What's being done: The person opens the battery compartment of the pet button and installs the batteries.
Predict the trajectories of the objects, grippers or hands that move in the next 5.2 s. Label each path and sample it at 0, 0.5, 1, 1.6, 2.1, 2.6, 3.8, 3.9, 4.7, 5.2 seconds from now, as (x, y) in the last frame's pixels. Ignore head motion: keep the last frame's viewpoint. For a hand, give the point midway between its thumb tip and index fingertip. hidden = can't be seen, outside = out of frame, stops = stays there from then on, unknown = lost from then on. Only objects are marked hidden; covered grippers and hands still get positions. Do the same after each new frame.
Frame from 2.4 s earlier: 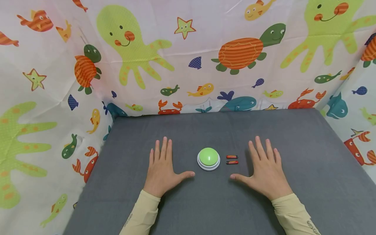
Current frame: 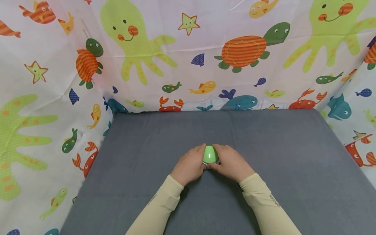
white battery cover: hidden hidden hidden hidden (208, 160) (207, 162) (207, 161) (206, 161) (231, 154) (238, 156)
right hand: (211, 156) (209, 152) (211, 148) (212, 156) (210, 160) (208, 162) (210, 164) (211, 164) (234, 156) (244, 157)

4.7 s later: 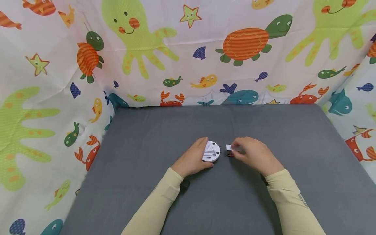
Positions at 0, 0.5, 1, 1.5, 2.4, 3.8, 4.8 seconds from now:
white battery cover: (231, 148) (238, 149) (245, 150) (252, 152) stops
red and black battery: hidden (232, 149) (232, 149) (214, 150) (210, 153) stops
red and black battery: (231, 155) (231, 155) (231, 155) hidden hidden (229, 155) (214, 149)
right hand: (234, 150) (244, 151) (233, 150) (217, 150) (216, 148) (230, 153) (215, 151)

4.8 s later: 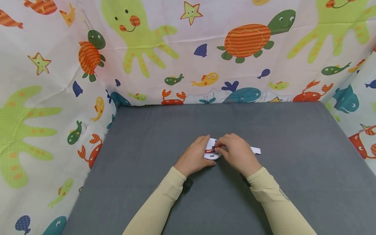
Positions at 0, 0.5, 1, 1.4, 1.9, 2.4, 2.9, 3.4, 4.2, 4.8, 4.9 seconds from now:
white battery cover: (255, 151) (255, 151) (255, 151) (255, 151) (253, 150) (252, 149) (246, 148) (210, 148) (211, 151) (213, 153) (214, 153)
red and black battery: (216, 148) (210, 154) (210, 154) (211, 154) (211, 154) (211, 153) (212, 154) (209, 154) hidden hidden hidden
right hand: (217, 149) (209, 153) (211, 151) (212, 151) (231, 148) (253, 152) (247, 151) (217, 154) (215, 150) (216, 145) (220, 142)

